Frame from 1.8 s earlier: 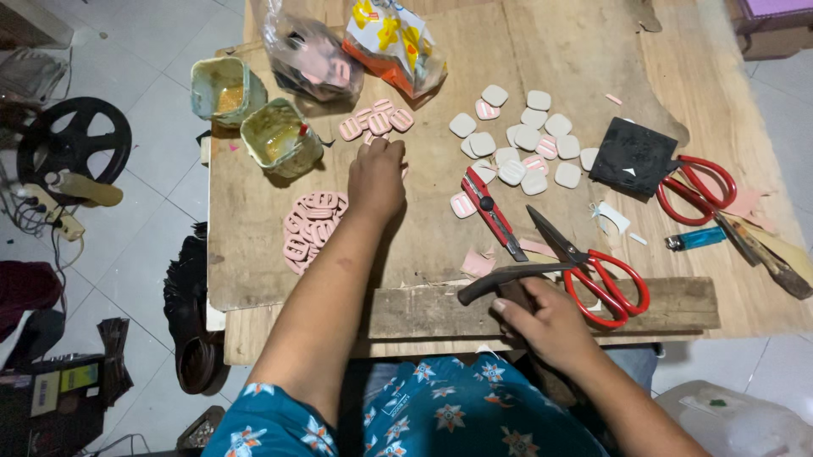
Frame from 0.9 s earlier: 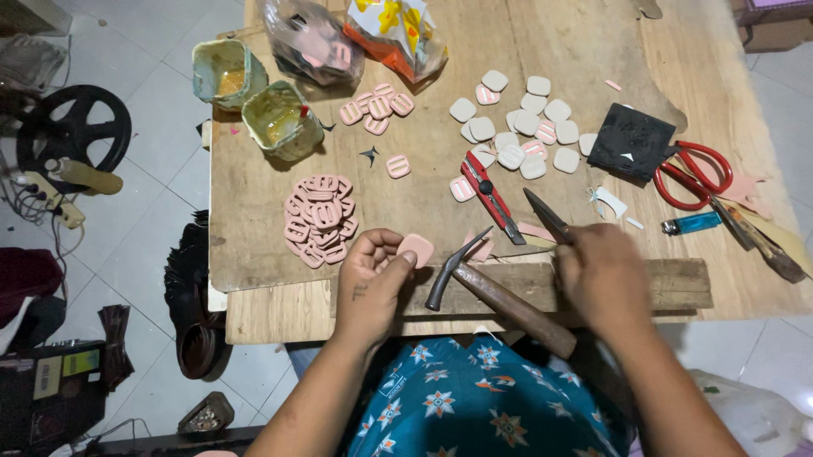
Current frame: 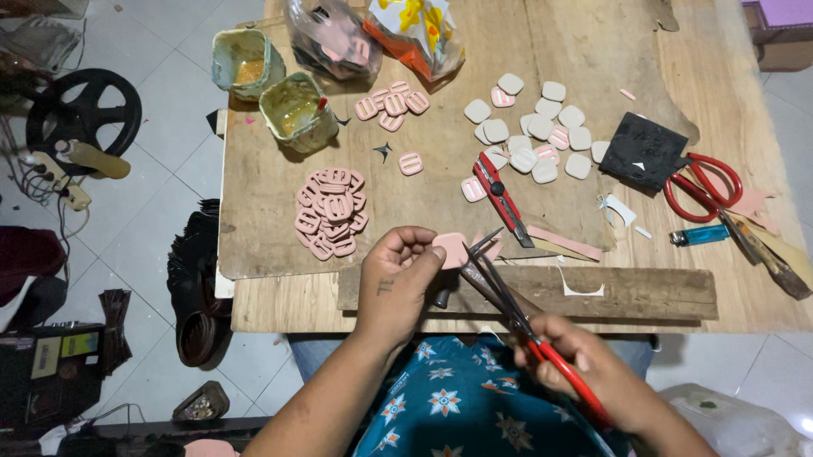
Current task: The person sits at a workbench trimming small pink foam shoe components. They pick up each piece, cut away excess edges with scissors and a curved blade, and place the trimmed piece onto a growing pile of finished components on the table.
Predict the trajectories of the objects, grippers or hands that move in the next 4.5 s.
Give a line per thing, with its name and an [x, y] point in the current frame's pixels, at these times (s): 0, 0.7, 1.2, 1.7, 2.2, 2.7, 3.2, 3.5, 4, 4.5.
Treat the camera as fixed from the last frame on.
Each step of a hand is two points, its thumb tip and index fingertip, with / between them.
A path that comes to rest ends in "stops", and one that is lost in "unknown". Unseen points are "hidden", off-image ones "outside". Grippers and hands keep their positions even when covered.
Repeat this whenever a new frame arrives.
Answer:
pink foam-covered buckle: [450, 250] [451, 240] [434, 243] [430, 260] [433, 264] [440, 272] [460, 270] [467, 270] stops
red-handled scissors: [530, 335] [524, 337] [538, 330] [589, 257] stops
red utility knife: [503, 199] [503, 199] [503, 199] [503, 199] [503, 199] [498, 197] [563, 281] [547, 292] [537, 298] [533, 311]
left hand: [438, 250]/[435, 239] [433, 249]/[430, 229] [423, 248]/[427, 225] [417, 260]/[420, 246] [416, 264]/[422, 255] [422, 270]/[428, 265] [453, 269]/[455, 260] [460, 268]/[467, 261] stops
right hand: [537, 368]/[523, 338] [526, 361]/[509, 345] [537, 343]/[528, 314] [577, 286]/[623, 286] [527, 232]/[541, 207] [500, 227]/[517, 208] [515, 277]/[519, 257] [503, 284]/[499, 260] [492, 288]/[492, 263] [490, 296]/[490, 272]

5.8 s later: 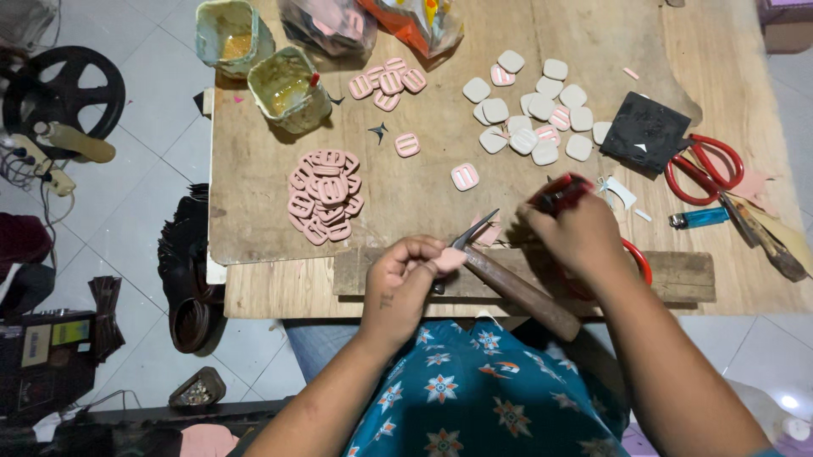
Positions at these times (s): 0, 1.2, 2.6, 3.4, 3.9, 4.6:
pink foam-covered buckle: [450, 260] [447, 246] [448, 246] [434, 236] [451, 243] [447, 251]
red-handled scissors: [605, 250] [591, 241] [518, 321] [521, 325] [523, 323] [514, 323]
red utility knife: [559, 196] [494, 181] stops
left hand: [435, 262]/[440, 250] [435, 249]/[435, 237] [432, 239]/[441, 229] [427, 242]/[431, 218] [431, 238]/[438, 237] [426, 233]/[440, 247]
right hand: [518, 212]/[538, 206] [580, 277]/[614, 243] [531, 342]/[505, 332] [527, 352]/[514, 337] [540, 344]/[509, 338] [520, 351]/[517, 341]

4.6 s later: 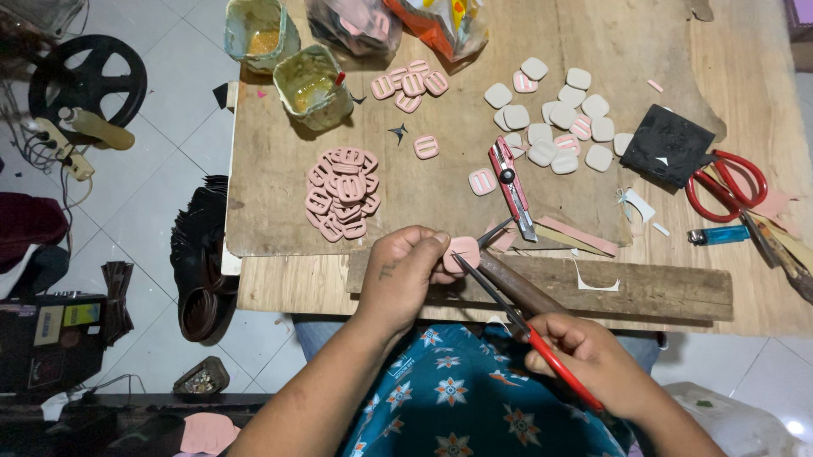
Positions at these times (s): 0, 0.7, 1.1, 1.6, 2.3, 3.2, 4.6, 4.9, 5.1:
right hand: [528, 359]/[525, 349] [538, 353]/[522, 339] [545, 344]/[520, 342] [531, 348]/[523, 344] [528, 356]/[518, 343] [523, 350]/[515, 348] [536, 358]/[521, 349] stops

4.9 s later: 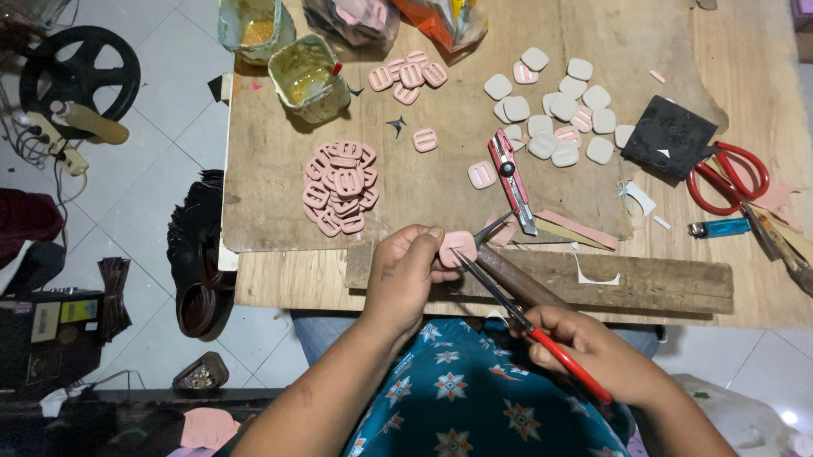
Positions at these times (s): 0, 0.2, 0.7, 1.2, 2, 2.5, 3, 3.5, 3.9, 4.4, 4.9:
pink foam-covered buckle: [457, 249] [458, 250] [457, 250] [440, 240] [429, 242] [468, 258] [479, 288] [468, 271] [493, 287] [472, 266] [489, 289]
wooden-handled cobbler's hammer: [520, 282] [520, 282] [520, 282] [520, 282] [515, 281] [539, 335] [537, 347] [558, 334] [561, 282] [542, 329] [541, 343]
red-handled scissors: [530, 328] [531, 328] [524, 325] [586, 247] [606, 244] stops
left hand: [436, 231]/[453, 243] [437, 233]/[454, 247] [439, 232]/[453, 249] [426, 237]/[436, 229] [421, 251]/[421, 230] [457, 266]/[462, 254] [466, 281]/[476, 272] [455, 272]/[457, 263] [496, 306]/[499, 287] [460, 270]/[461, 264] [469, 285]/[470, 284]
right hand: [530, 354]/[519, 340] [532, 354]/[520, 341] [524, 348]/[530, 349] [583, 279]/[611, 261] [519, 309]/[528, 267] [512, 327]/[514, 304] [511, 342]/[512, 319] [515, 328]/[522, 313] [522, 297]/[521, 292] [507, 320]/[521, 310] [491, 335]/[511, 316]

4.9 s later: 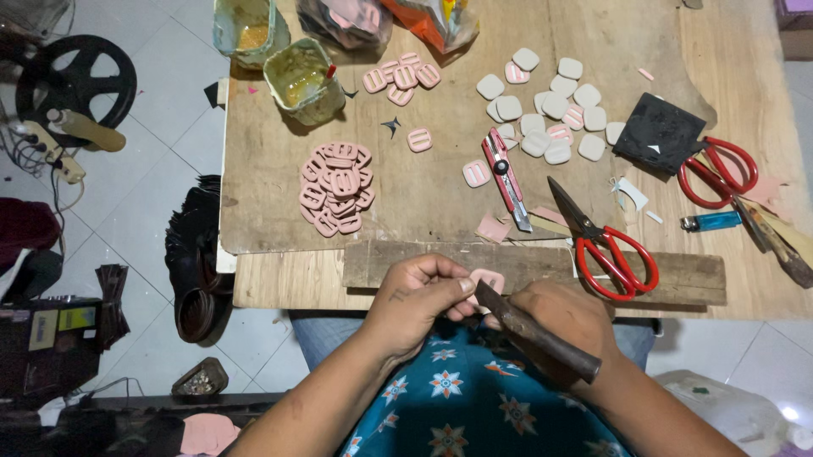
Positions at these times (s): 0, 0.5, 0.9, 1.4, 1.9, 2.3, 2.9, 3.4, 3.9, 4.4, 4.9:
pink foam-covered buckle: [485, 286] [463, 268] [461, 266] [463, 272] [478, 275] [482, 281] [471, 256] [475, 261] [487, 281] [480, 269] [475, 270]
wooden-handled cobbler's hammer: [537, 336] [528, 287] [520, 273] [512, 283] [530, 279] [533, 279] [521, 282] [554, 333] [546, 328] [520, 340] [537, 337]
left hand: [465, 282]/[467, 281] [462, 294]/[465, 283] [454, 288]/[457, 277] [454, 284]/[455, 271] [466, 290]/[469, 262] [490, 293]/[482, 267] [472, 268]/[467, 262] [460, 261]/[468, 245] [470, 284]/[484, 268] [473, 268]/[484, 264] [464, 278]/[481, 255]
right hand: [488, 330]/[507, 311] [533, 294]/[540, 274] [508, 287]/[513, 275] [498, 299]/[494, 275] [516, 289]/[517, 263] [522, 293]/[525, 268] [528, 298]/[523, 250] [524, 321]/[527, 298] [513, 331]/[510, 308] [511, 334]/[504, 302] [516, 336]/[509, 310]

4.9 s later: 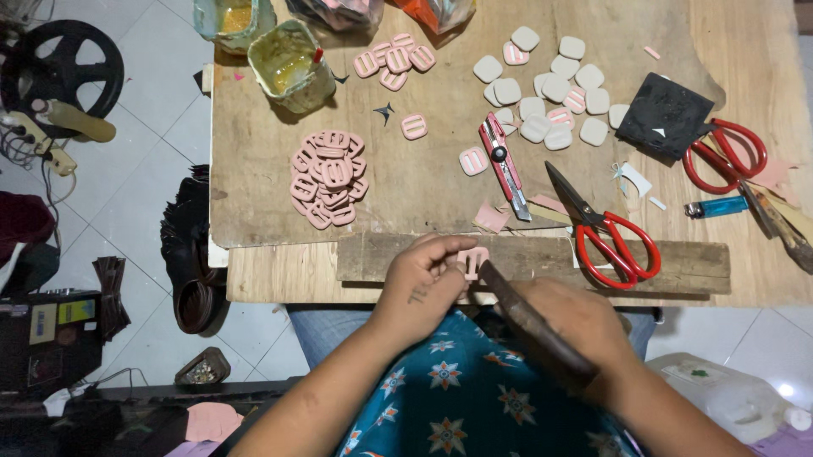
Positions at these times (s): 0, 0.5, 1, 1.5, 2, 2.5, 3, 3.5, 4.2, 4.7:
pink foam-covered buckle: [473, 261] [463, 278] [466, 275] [471, 278] [461, 260] [455, 260] [456, 261] [457, 261] [447, 259] [444, 261]
wooden-handled cobbler's hammer: [536, 328] [540, 322] [525, 334] [528, 328] [526, 323] [508, 269] [510, 276] [507, 285] [488, 261] [481, 259]
left hand: [461, 270]/[478, 246] [467, 278]/[476, 271] [467, 278]/[473, 268] [465, 283]/[476, 272] [453, 269]/[454, 253] [448, 283]/[445, 271] [447, 282]/[445, 277] [446, 283]/[445, 276] [446, 286]/[454, 271] [451, 287]/[453, 275]
right hand: [515, 329]/[507, 303] [506, 328]/[510, 314] [503, 351]/[493, 308] [497, 332]/[489, 303] [502, 323]/[509, 308] [498, 284]/[496, 251] [499, 296]/[493, 262] [495, 307]/[486, 276] [479, 282]/[468, 250] [469, 275]/[462, 251]

